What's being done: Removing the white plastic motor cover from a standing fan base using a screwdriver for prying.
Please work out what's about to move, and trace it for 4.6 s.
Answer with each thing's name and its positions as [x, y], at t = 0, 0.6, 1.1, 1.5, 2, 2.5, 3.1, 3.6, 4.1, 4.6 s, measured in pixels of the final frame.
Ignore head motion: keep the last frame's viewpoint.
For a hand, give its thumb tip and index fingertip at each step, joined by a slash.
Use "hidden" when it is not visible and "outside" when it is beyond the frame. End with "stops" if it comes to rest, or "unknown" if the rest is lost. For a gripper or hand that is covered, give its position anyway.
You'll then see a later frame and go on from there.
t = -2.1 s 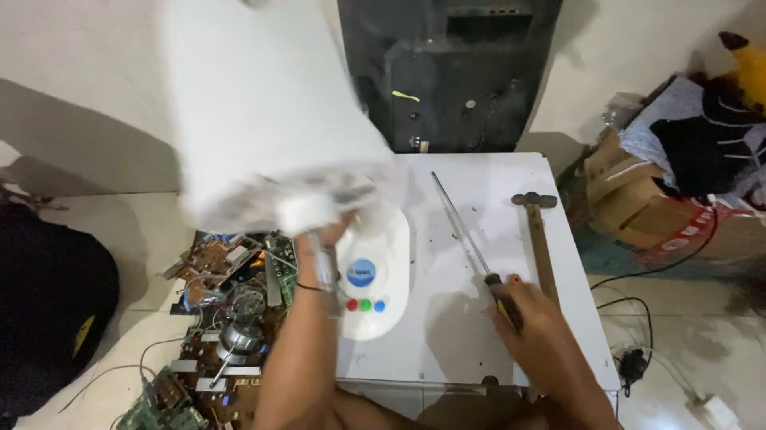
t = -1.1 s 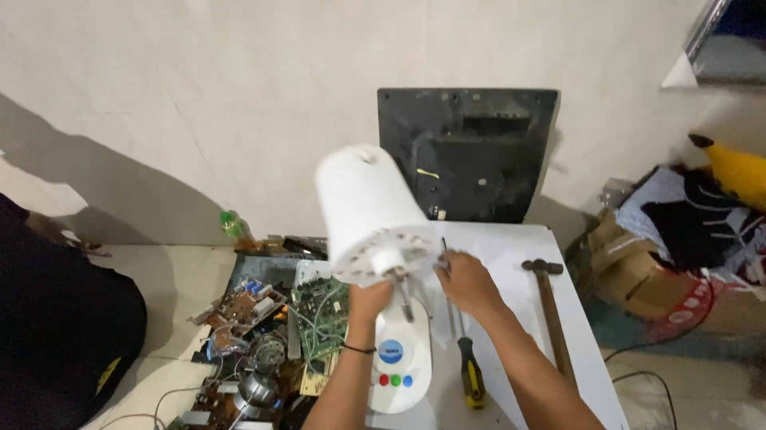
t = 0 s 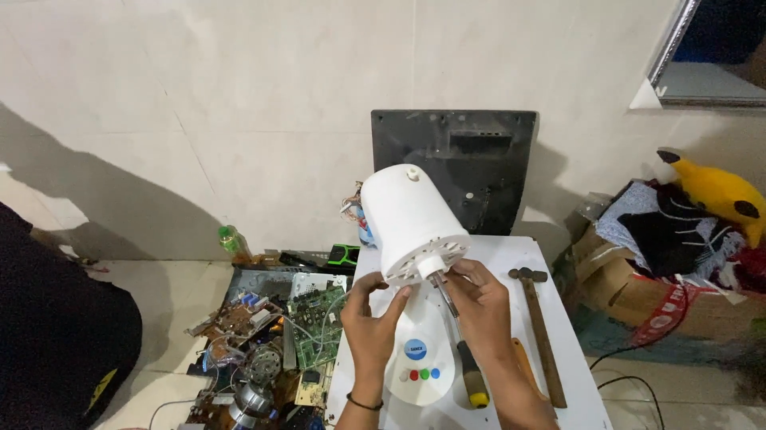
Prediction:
left hand: [410, 294]/[385, 274] [405, 289]/[390, 273] [418, 288]/[394, 275] [418, 286]/[399, 269] [416, 277]/[364, 222] [396, 275]/[372, 259] [382, 277]/[374, 266] [384, 275]/[378, 267] [384, 273]/[382, 266] [390, 276]/[381, 271]
right hand: [442, 286]/[445, 267] [445, 285]/[448, 272] [444, 285]/[450, 272] [443, 288]/[450, 276] [441, 275]/[457, 224] [444, 262]/[464, 240] [469, 268]/[473, 245] [474, 267]/[481, 249] [476, 267]/[480, 256] [478, 270]/[479, 259]

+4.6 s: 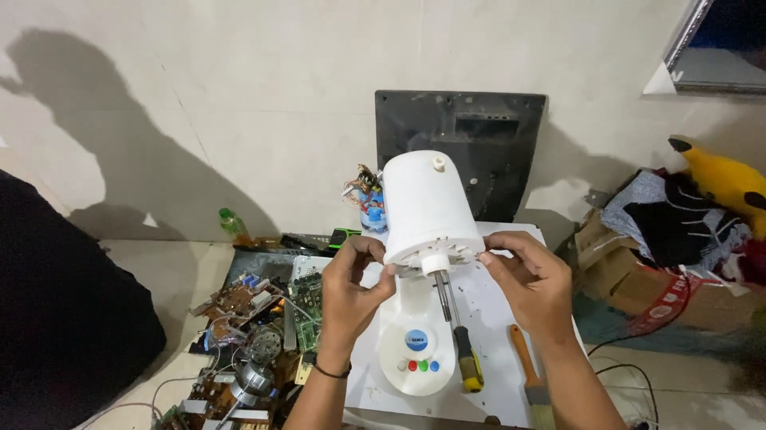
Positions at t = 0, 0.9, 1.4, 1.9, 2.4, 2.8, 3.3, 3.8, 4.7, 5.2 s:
left hand: [394, 263]/[384, 258] [409, 259]/[380, 253] [408, 258]/[379, 252] [440, 252]/[408, 232] [453, 244]/[423, 232] [449, 245]/[425, 236] [443, 244]/[421, 236] [397, 269]/[387, 249] [403, 259]/[379, 216] [413, 272]/[377, 214]
right hand: [485, 257]/[486, 246] [448, 236]/[457, 217] [439, 240]/[464, 228] [442, 238]/[459, 224] [448, 240]/[464, 221] [446, 242]/[463, 225] [447, 245]/[460, 222] [472, 247]/[475, 221] [471, 256]/[472, 243] [472, 261]/[477, 261]

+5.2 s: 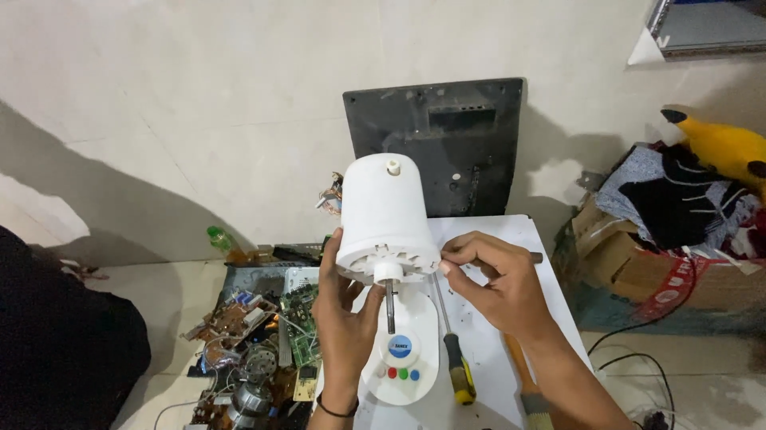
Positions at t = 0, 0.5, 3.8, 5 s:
white fan with motor cover and base: [389, 254] [390, 260] [403, 268] [397, 273]
long flathead screwdriver with black and yellow handle: hidden hidden [547, 393] [582, 391]
left hand: [385, 291]/[338, 234] [409, 300]/[335, 245] unknown
right hand: [442, 276]/[448, 275] [449, 286]/[449, 264] [530, 390]/[516, 336] [567, 367]/[516, 303]

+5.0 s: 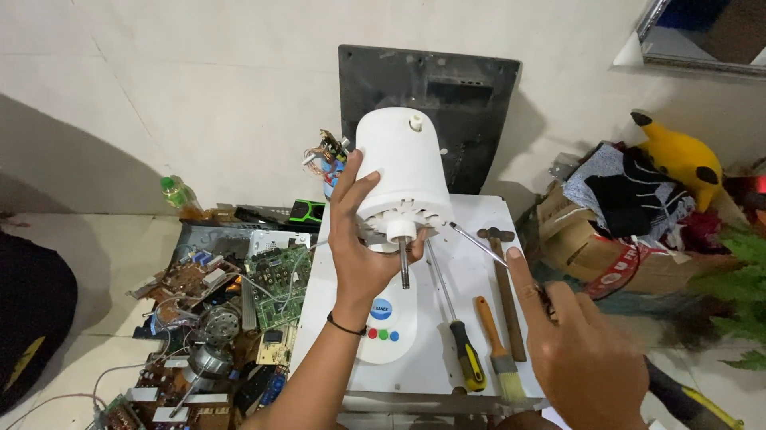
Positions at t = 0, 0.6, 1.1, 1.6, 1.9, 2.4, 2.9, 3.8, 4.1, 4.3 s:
white fan with motor cover and base: [399, 215] [402, 217] [398, 215] [399, 215] [396, 212] [385, 203] [376, 211] [380, 217] stops
long flathead screwdriver with black and yellow handle: [574, 326] [588, 300] [580, 252] [577, 246] [576, 244] [564, 263] [553, 268] [548, 270] [548, 276] [543, 292]
left hand: [428, 233]/[378, 174] [429, 236]/[384, 179] [455, 231]/[388, 186] [452, 229]/[393, 189] [449, 229]/[390, 189] [420, 232]/[349, 180] [427, 235]/[340, 211] [430, 233]/[337, 215] [434, 232]/[350, 210] [431, 231]/[340, 217]
right hand: [559, 308]/[521, 246] [575, 300]/[529, 235] [576, 263]/[525, 232] [579, 260]/[525, 228] [572, 263]/[521, 225] [551, 276]/[507, 243] [547, 291]/[494, 236] [541, 288]/[503, 241] [501, 272]/[463, 216] [490, 275]/[445, 223]

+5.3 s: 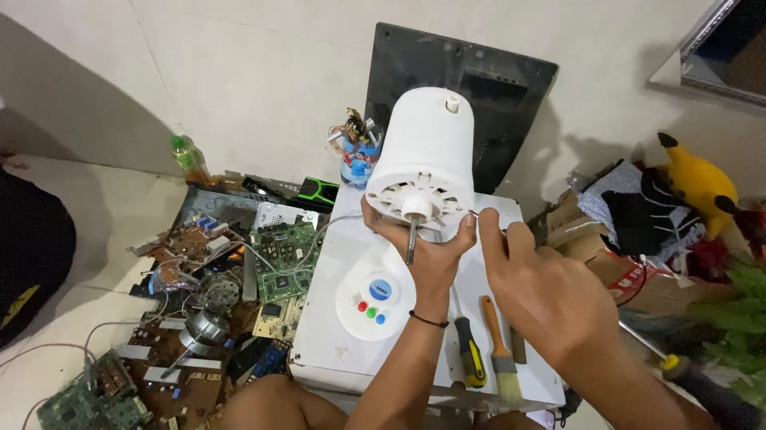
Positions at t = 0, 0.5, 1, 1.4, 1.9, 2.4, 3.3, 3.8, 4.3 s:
white fan with motor cover and base: [414, 198] [414, 199] [415, 198] [419, 200] [417, 195] [421, 194] [427, 190] [431, 191] [454, 194]
long flathead screwdriver with black and yellow handle: [604, 317] [602, 307] [611, 294] [560, 294] [530, 296] [504, 296] [520, 296] [515, 296] [509, 305]
left hand: [468, 218]/[370, 193] [466, 219]/[368, 196] [463, 228]/[372, 189] [441, 226]/[374, 186] [423, 194]/[374, 175] [432, 191]/[377, 170] [440, 193]/[387, 170] [438, 220]/[374, 169] [492, 204]/[487, 135]
right hand: [515, 256]/[502, 204] [515, 262]/[493, 208] [508, 249]/[478, 222] [503, 255]/[484, 218] [492, 256]/[468, 225] [475, 227]/[472, 218] [478, 223]/[478, 218] [486, 227]/[483, 222] [482, 257]/[484, 229]

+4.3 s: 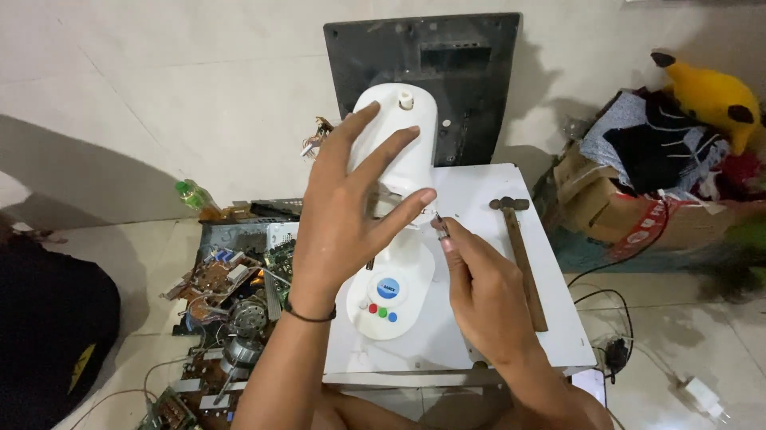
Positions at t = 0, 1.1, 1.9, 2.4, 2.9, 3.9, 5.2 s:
long flathead screwdriver with black and yellow handle: [481, 293] [482, 285] [550, 270] [575, 259] [578, 258] [521, 296] [512, 255]
left hand: [434, 198]/[410, 132] [456, 184]/[435, 143] [447, 196]/[437, 151] [441, 217]/[430, 169] [437, 218]/[431, 177] [443, 214]/[434, 176] [436, 221]/[429, 178]
right hand: [446, 249]/[444, 221] [460, 236]/[460, 197] [475, 228]/[462, 199] [466, 227]/[462, 221] [460, 224]/[453, 215] [452, 225]/[459, 207] [457, 224]/[455, 206]

